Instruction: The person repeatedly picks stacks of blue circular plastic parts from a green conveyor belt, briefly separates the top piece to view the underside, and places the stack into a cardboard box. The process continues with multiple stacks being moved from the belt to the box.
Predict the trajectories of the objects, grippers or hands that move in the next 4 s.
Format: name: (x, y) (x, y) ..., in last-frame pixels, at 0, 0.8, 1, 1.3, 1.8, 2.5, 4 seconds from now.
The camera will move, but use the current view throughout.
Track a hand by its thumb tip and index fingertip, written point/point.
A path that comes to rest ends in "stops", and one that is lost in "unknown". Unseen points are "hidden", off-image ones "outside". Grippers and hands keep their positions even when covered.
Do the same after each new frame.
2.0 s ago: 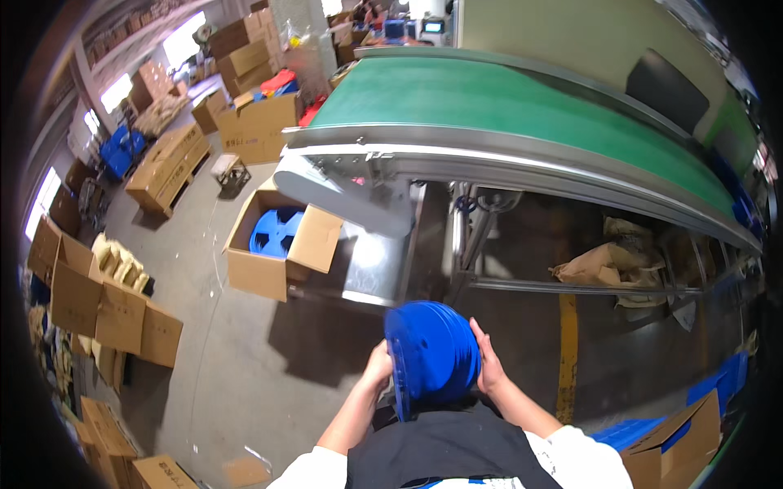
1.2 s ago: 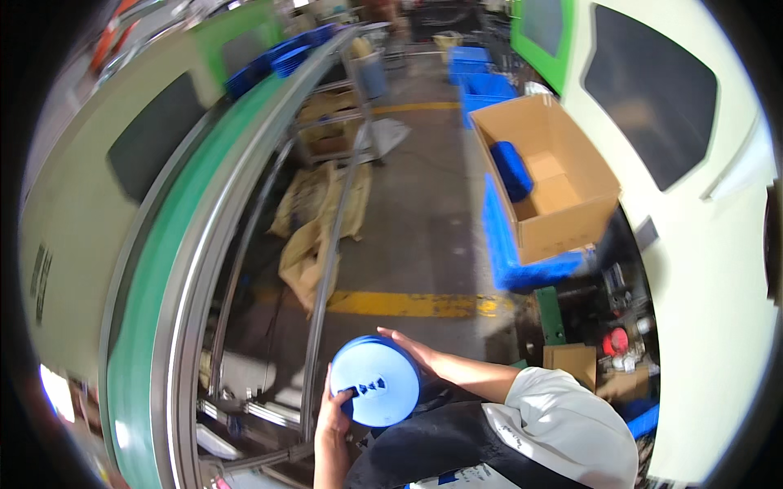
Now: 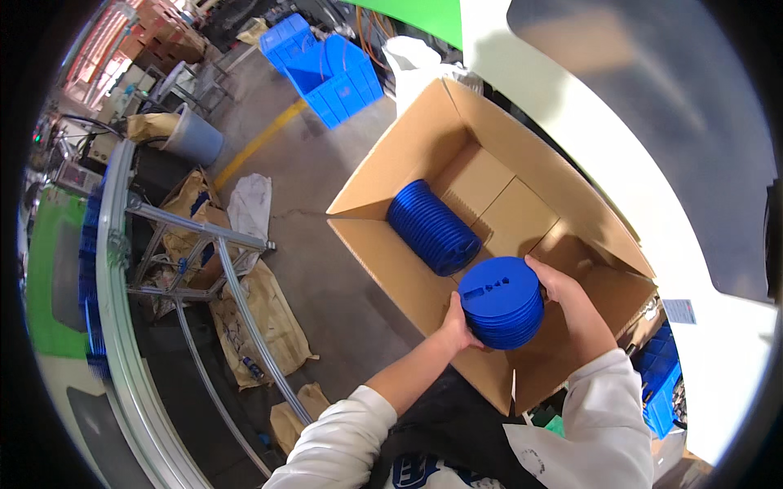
stack of blue plastic discs: (502, 302) (475, 271) (472, 272) (423, 304) stops
stack of blue plastic discs: (82, 294) (82, 294) (82, 294) (82, 294) (82, 294) (82, 294) (59, 278)
left hand: (454, 286)/(486, 298) (395, 290)/(414, 281) (387, 304)/(404, 293) (295, 385)/(304, 366) (310, 437)/(317, 427) (213, 379)/(223, 375) (236, 353)/(240, 345)
right hand: (523, 254)/(517, 267) (505, 261)/(481, 258) (509, 257)/(501, 253) (453, 190)/(468, 168) (172, 317)/(169, 305) (105, 260)/(113, 256) (79, 213)/(85, 218)

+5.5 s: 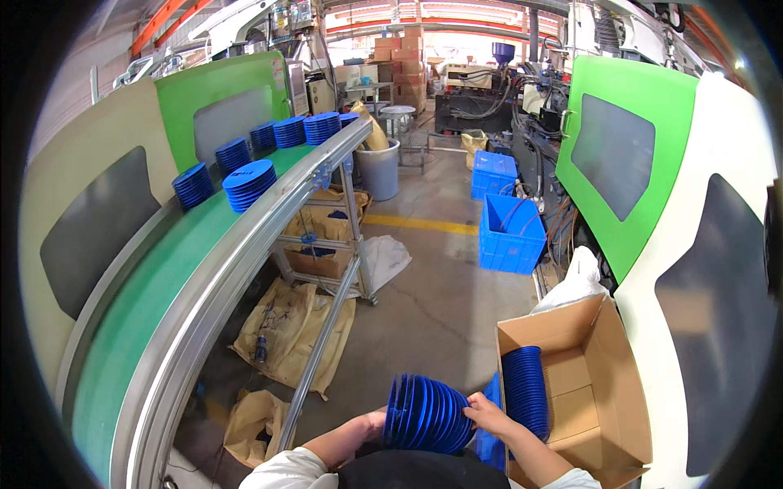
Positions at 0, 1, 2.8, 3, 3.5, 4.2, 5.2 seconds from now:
stack of blue plastic discs: (428, 414) (421, 324) (329, 310) (340, 317) (326, 307) (320, 309) (303, 308)
left hand: (417, 420)/(427, 420) (413, 340)/(389, 318) (351, 311)/(322, 292) (344, 314)/(318, 290) (342, 311)/(322, 285) (340, 327)/(330, 290) (329, 320)/(321, 287)
right hand: (461, 409)/(465, 405) (434, 350)/(480, 327) (377, 320)/(396, 282) (389, 305)/(425, 265) (393, 301)/(428, 268) (344, 351)/(344, 320) (369, 294)/(360, 286)

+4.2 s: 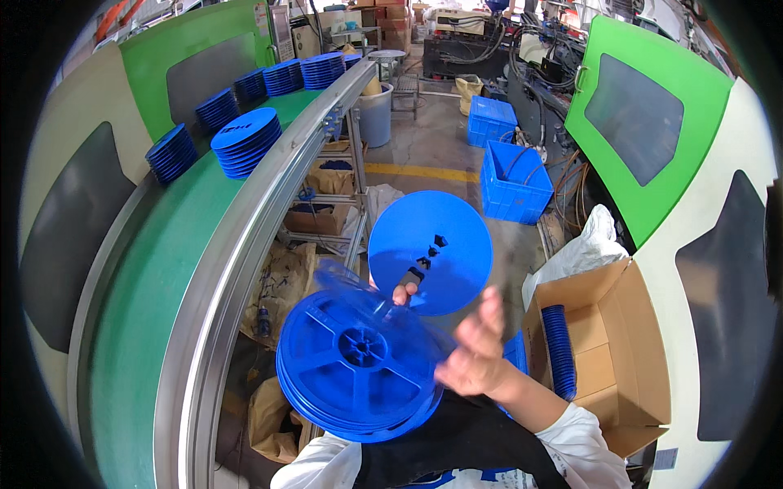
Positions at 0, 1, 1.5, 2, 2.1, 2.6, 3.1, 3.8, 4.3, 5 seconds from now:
stack of blue plastic discs: (395, 311) (389, 320) (387, 326) (398, 326) (397, 325) (394, 315) (397, 312) (390, 314) (399, 315) (403, 307)
left hand: (410, 323)/(383, 273) (397, 318)/(373, 272) (397, 308)/(373, 264) (411, 310)/(391, 268) (412, 310)/(392, 268) (409, 312)/(391, 271) (411, 312)/(396, 273) (390, 337)/(379, 300) (403, 306)/(393, 273) (418, 297)/(419, 275)
right hand: (438, 362)/(458, 334) (451, 280)/(442, 272) (515, 274)/(512, 283) (452, 279)/(454, 276) (452, 276)/(457, 278) (467, 432)/(455, 386) (497, 280)/(508, 251) (468, 335)/(464, 323) (499, 258)/(491, 253) (477, 285)/(506, 243)

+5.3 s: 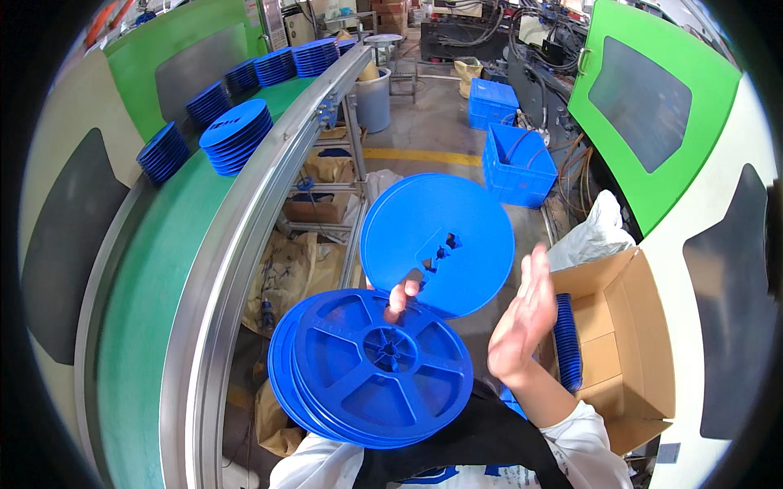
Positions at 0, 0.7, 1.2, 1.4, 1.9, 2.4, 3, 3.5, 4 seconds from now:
stack of blue plastic discs: (404, 308) (412, 289) (485, 346) (522, 358) (584, 424) (550, 418) (560, 412) (561, 404) (553, 412)
left hand: (429, 296)/(430, 272) (432, 294)/(437, 276) (463, 339)/(470, 324) (504, 348)/(501, 320) (577, 393)/(568, 419) (542, 390)/(522, 411) (566, 389)/(568, 379) (558, 364)/(562, 351) (558, 373)/(558, 353)
right hand: (496, 344)/(532, 270) (539, 255)/(538, 222) (542, 351)/(528, 339) (562, 379)/(554, 363) (618, 417)/(607, 419) (575, 409)/(569, 415) (570, 432)/(548, 435) (567, 427)/(554, 420) (565, 417)/(563, 430)

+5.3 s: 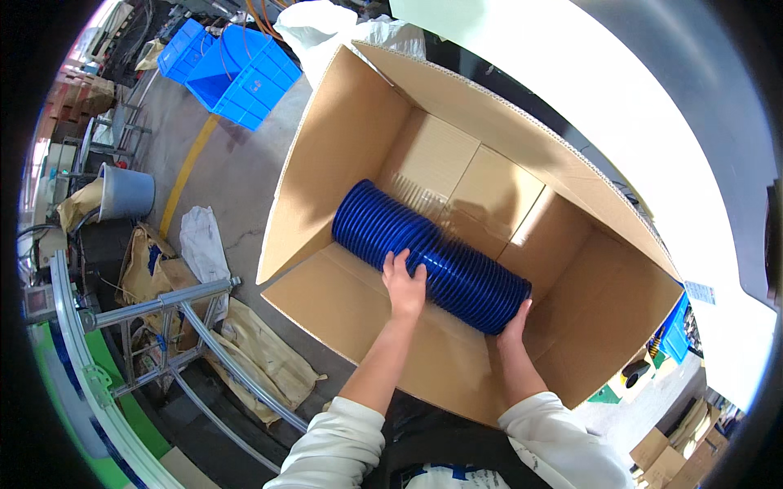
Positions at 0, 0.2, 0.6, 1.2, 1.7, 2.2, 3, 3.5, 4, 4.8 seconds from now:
stack of blue plastic discs: (497, 300) (498, 299) (498, 297) (489, 310) (494, 312) (491, 300) (500, 285) (493, 269) hidden hidden
left hand: (420, 267)/(403, 250) (392, 261)/(377, 244) (408, 250)/(406, 235) (446, 230)/(427, 230) (346, 242)/(346, 221) (288, 299)/(253, 279) (277, 378)/(251, 367) (295, 393)/(266, 379) (277, 405)/(256, 393) outside
right hand: (529, 299)/(520, 293) (523, 297)/(530, 294) (523, 300)/(526, 291) (512, 309)/(514, 300) (532, 304)/(521, 291) (514, 297)/(518, 293) (504, 303)/(518, 293) (492, 299)/(511, 286) (483, 256)/(515, 234) (99, 419)/(85, 415)

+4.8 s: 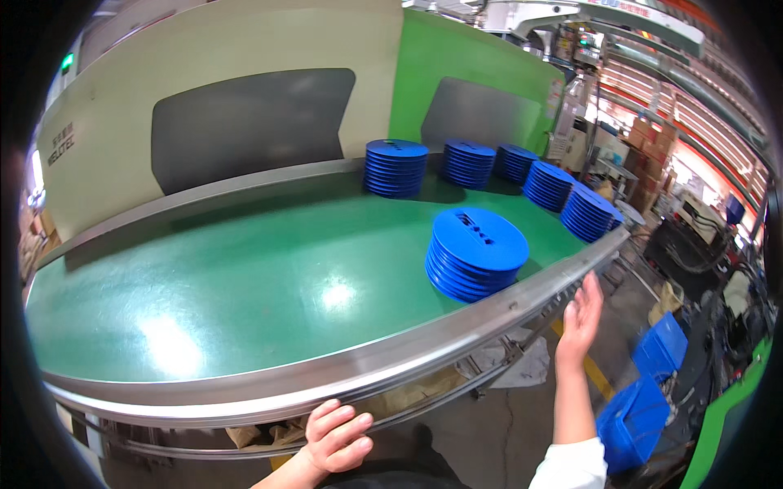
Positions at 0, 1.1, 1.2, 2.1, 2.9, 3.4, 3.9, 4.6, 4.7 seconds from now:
stack of blue plastic discs: (395, 167) (385, 171) (386, 171) (568, 166) outside outside outside outside outside
left hand: (366, 436)/(373, 435) (368, 359)/(322, 351) (366, 359)/(322, 351) (388, 377)/(381, 353) outside outside outside outside outside
right hand: (571, 304)/(589, 277) (408, 184)/(402, 187) (408, 185)/(401, 186) (596, 197)/(586, 191) outside outside outside outside outside

